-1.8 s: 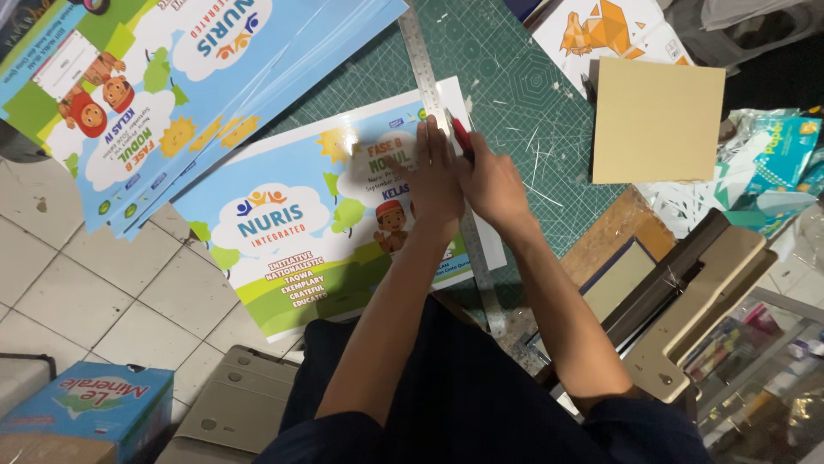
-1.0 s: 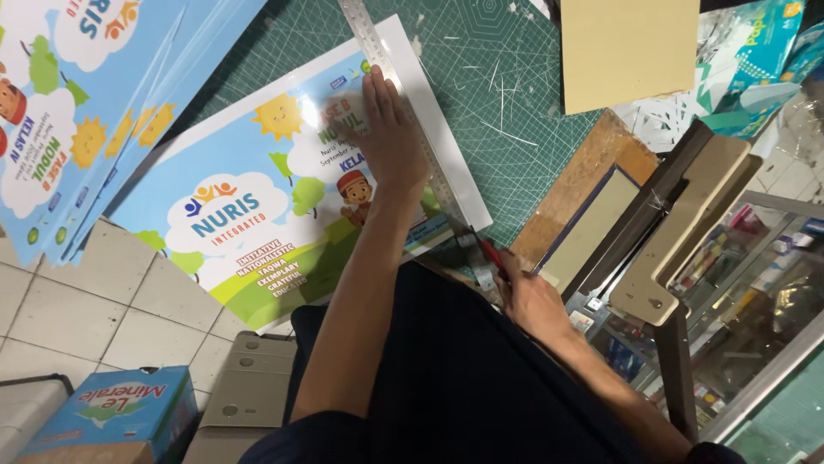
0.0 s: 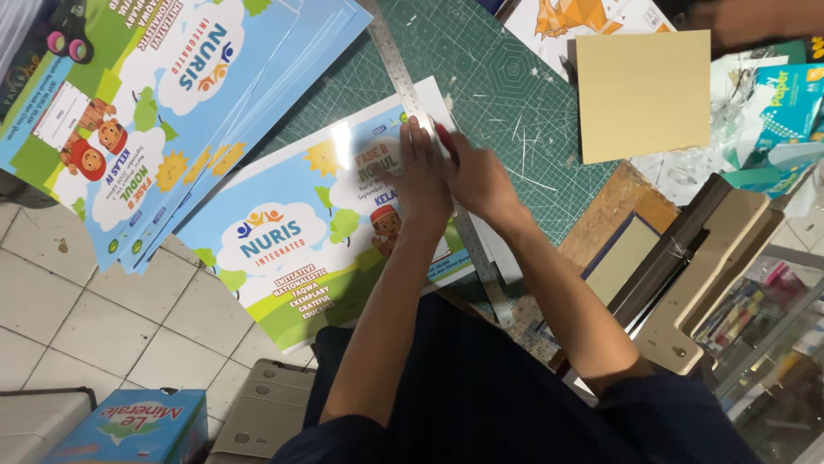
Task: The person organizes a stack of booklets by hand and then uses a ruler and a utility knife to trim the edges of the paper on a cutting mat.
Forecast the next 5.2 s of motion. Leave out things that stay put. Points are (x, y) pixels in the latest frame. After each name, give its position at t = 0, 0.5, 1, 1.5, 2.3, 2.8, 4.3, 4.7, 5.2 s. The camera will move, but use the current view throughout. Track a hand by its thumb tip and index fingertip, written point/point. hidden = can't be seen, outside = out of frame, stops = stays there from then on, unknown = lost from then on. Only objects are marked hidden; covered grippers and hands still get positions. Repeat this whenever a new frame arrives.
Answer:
red utility knife: (445, 139) (509, 275) (453, 94) (444, 134) (509, 230) (431, 105) (435, 108) (495, 242) (522, 257)
right hand: (449, 160)/(451, 140) (513, 296)/(512, 269) (451, 116)/(462, 91) (442, 144)/(450, 136) (515, 243)/(520, 228) (428, 125)/(438, 110) (433, 131)/(443, 118) (503, 261)/(500, 244) (518, 268)/(524, 255)

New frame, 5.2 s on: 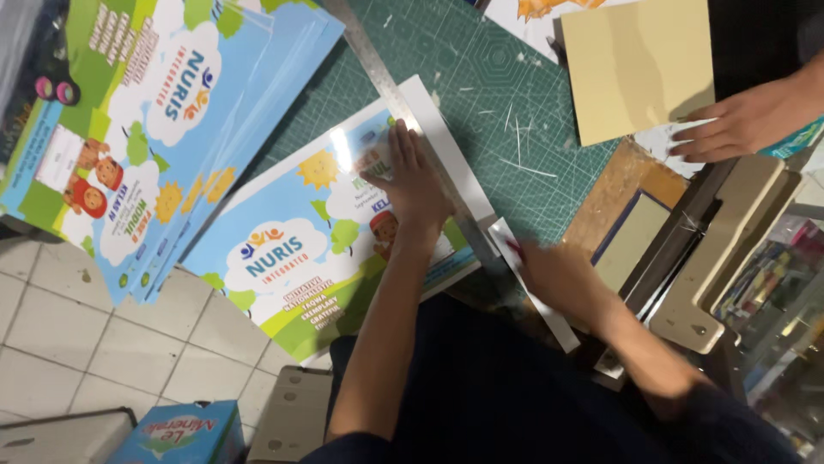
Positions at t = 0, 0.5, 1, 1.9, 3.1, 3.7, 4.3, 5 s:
red utility knife: (516, 249) (404, 96) (485, 227) (412, 80) (483, 183) (581, 166) (634, 257) (588, 297)
steel ruler: (429, 159) (425, 158) (430, 159) (426, 167) (422, 156) (417, 136) (429, 158) (473, 143)
stack of printed booklet covers: (335, 222) (335, 230) (334, 225) (330, 234) (330, 229) (328, 231) (350, 231) (345, 238)
bunch of white paper strips: hidden hidden hidden hidden (444, 144) (536, 179) (616, 220) (582, 237)
left hand: (437, 187)/(409, 133) (436, 194)/(412, 134) (432, 180)/(408, 132) (437, 194)/(413, 139) (447, 198)/(406, 135) (455, 213)/(405, 134) (450, 205)/(409, 132) (261, 316)/(252, 304)
right hand: (513, 260)/(519, 246) (407, 115)/(413, 96) (489, 242)/(488, 223) (410, 108)/(420, 81) (470, 205)/(489, 191) (544, 196)/(561, 195) (617, 271)/(661, 266) (522, 258)/(539, 248)

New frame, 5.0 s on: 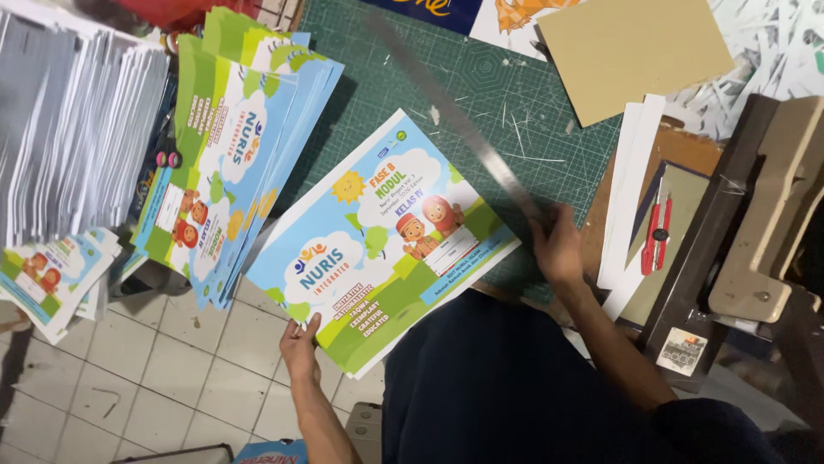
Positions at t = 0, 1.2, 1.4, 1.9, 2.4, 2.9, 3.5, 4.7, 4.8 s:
steel ruler: (461, 126) (359, 152) stops
stack of printed booklet covers: (380, 242) (370, 256) (369, 252) (367, 266) (425, 227) (408, 248) (480, 181) (424, 231) (412, 217)
left hand: (316, 318)/(309, 311) (296, 311)/(297, 296) (297, 308)/(299, 291) (305, 304)/(301, 289) (275, 282)/(254, 254) (257, 260)/(217, 224) (284, 209)/(272, 193) (268, 260)/(265, 243) (279, 264)/(272, 242)
right hand: (535, 222)/(550, 209) (478, 251)/(498, 262) (471, 253)/(483, 258) (453, 257)/(462, 246) (526, 273)/(536, 261) (546, 268)/(564, 239) (572, 244)/(584, 245) (513, 307)/(526, 288) (511, 288)/(519, 287)

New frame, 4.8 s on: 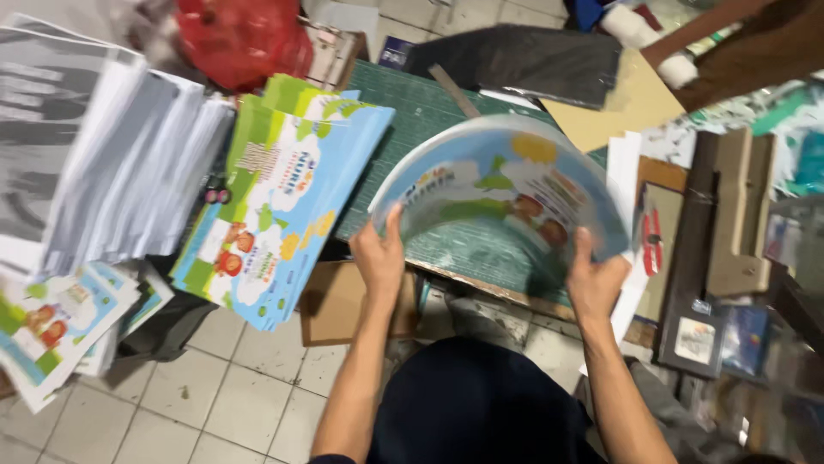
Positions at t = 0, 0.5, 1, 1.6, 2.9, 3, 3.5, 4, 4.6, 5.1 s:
stack of printed booklet covers: (502, 174) (554, 166) (500, 222) (491, 210) (531, 205) (540, 198) (551, 196) (522, 184) (526, 187) (537, 182)
left hand: (398, 214)/(392, 195) (407, 210)/(399, 194) (363, 229)/(347, 200) (354, 232)/(337, 209) (504, 204)/(518, 189) (492, 202)/(512, 180) (406, 211)/(389, 187) (405, 195)/(397, 186) (406, 216)/(396, 210) (392, 232)/(380, 238)
right hand: (583, 239)/(588, 243) (618, 237)/(618, 233) (628, 240)/(639, 219) (643, 233)/(646, 216) (626, 237)/(672, 173) (656, 236)/(753, 174) (639, 210)/(645, 201) (623, 228)/(634, 220) (616, 224)/(622, 219) (636, 233)/(638, 229)

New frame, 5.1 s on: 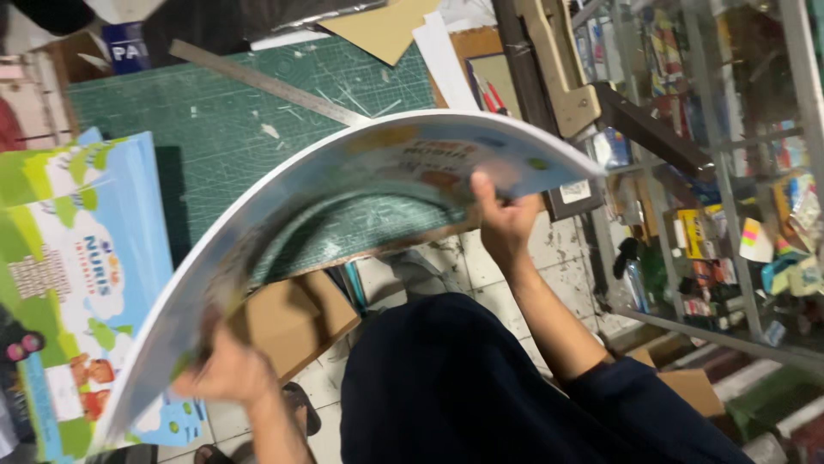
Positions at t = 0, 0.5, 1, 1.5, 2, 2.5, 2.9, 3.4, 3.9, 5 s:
stack of printed booklet covers: (354, 168) (379, 151) (374, 139) (391, 125) (340, 223) (335, 235) (376, 206) (378, 215) (385, 211) (338, 205)
left hand: (222, 297)/(213, 310) (264, 243)/(257, 232) (269, 238)/(265, 235) (263, 263)/(250, 256) (206, 311)/(183, 309) (201, 329)/(173, 331) (222, 290)/(215, 289) (226, 284)/(215, 272) (235, 278)/(223, 274) (243, 151)/(228, 125)
right hand: (475, 180)/(477, 171) (475, 184)/(475, 196) (471, 185)/(474, 187) (492, 186)/(488, 188) (485, 184)/(487, 174) (473, 186)/(470, 177) (484, 176)/(488, 171) (490, 183)/(495, 182) (483, 192)/(487, 190) (425, 247)/(424, 243)

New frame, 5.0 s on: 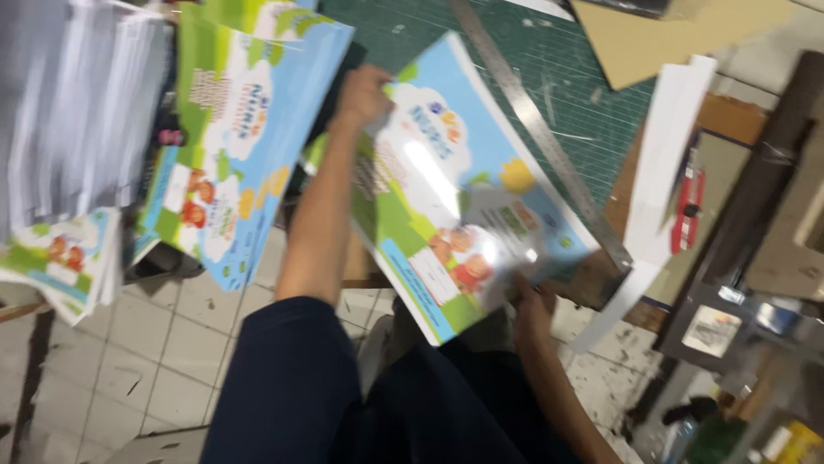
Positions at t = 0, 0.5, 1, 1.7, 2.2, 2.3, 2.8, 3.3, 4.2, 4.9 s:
steel ruler: (534, 126) (534, 126) (534, 126) (534, 126) (515, 118) (522, 120) (484, 123) (479, 135) (477, 137) (477, 144)
stack of printed booklet covers: (451, 193) (446, 182) (428, 194) (429, 184) stops
left hand: (390, 107)/(388, 78) (376, 109)/(370, 81) (376, 121)/(367, 91) (457, 147)/(458, 121) (455, 143)/(451, 118) (457, 144)/(452, 117) (454, 137)/(445, 117) (463, 136)/(448, 110) (460, 140)/(444, 109) (456, 141)/(441, 110)
right hand: (517, 274)/(517, 269) (544, 274)/(540, 276) (504, 275)/(508, 258) (506, 274)/(508, 258) (587, 248)/(606, 232) (590, 247)/(607, 231) (551, 250)/(565, 230) (555, 270)/(571, 253) stops

